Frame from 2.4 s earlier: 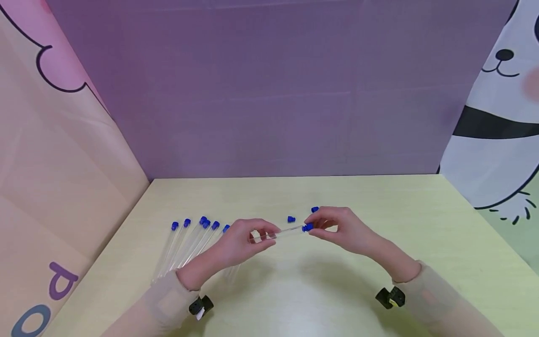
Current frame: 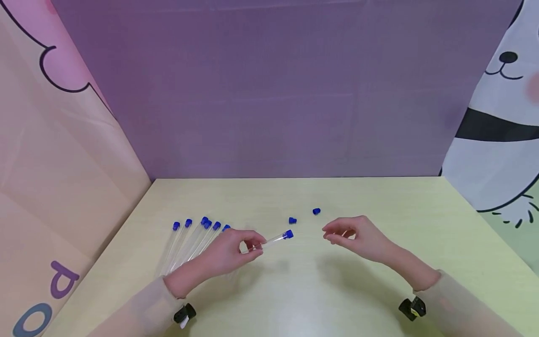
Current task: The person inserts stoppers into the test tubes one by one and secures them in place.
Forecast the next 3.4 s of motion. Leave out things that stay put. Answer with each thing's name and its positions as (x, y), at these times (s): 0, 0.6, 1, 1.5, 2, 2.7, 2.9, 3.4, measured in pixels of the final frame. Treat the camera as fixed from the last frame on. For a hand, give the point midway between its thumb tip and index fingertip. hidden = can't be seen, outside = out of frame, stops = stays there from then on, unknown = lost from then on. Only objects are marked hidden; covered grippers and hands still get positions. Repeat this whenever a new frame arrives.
clear test tube: (261, 244) (242, 244) (229, 248) (217, 249) (216, 253) stops
blue stopper: (288, 235) (267, 226) (254, 221) (241, 220) (239, 223) (236, 227) stops
left hand: (257, 246) (240, 242) (230, 238) (220, 237) stops
right hand: (316, 234) (328, 237) (332, 237) (337, 236) (338, 237) (346, 235) (350, 233) (345, 227)

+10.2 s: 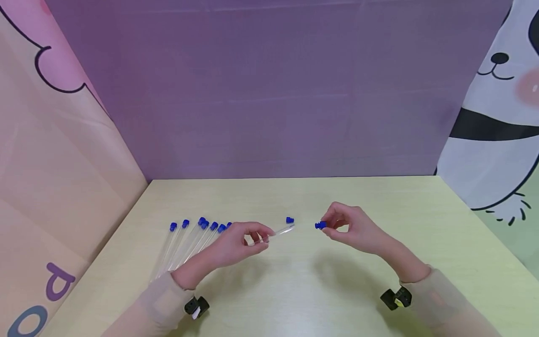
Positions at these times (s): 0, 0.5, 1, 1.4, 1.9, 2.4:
clear test tube: (269, 238) (273, 239) (275, 240) (277, 238) (279, 239) (281, 241)
blue stopper: (321, 226) (310, 230) (306, 232) (309, 231) stops
left hand: (263, 239) (268, 243) (271, 241) (275, 240) stops
right hand: (314, 228) (303, 231) stops

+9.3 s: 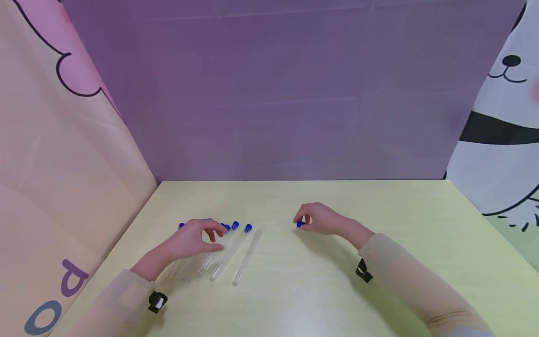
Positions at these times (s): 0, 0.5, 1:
blue stopper: (301, 224) (307, 222) (315, 223)
left hand: (219, 240) (229, 241) (237, 242)
right hand: (289, 225) (298, 222) (307, 224)

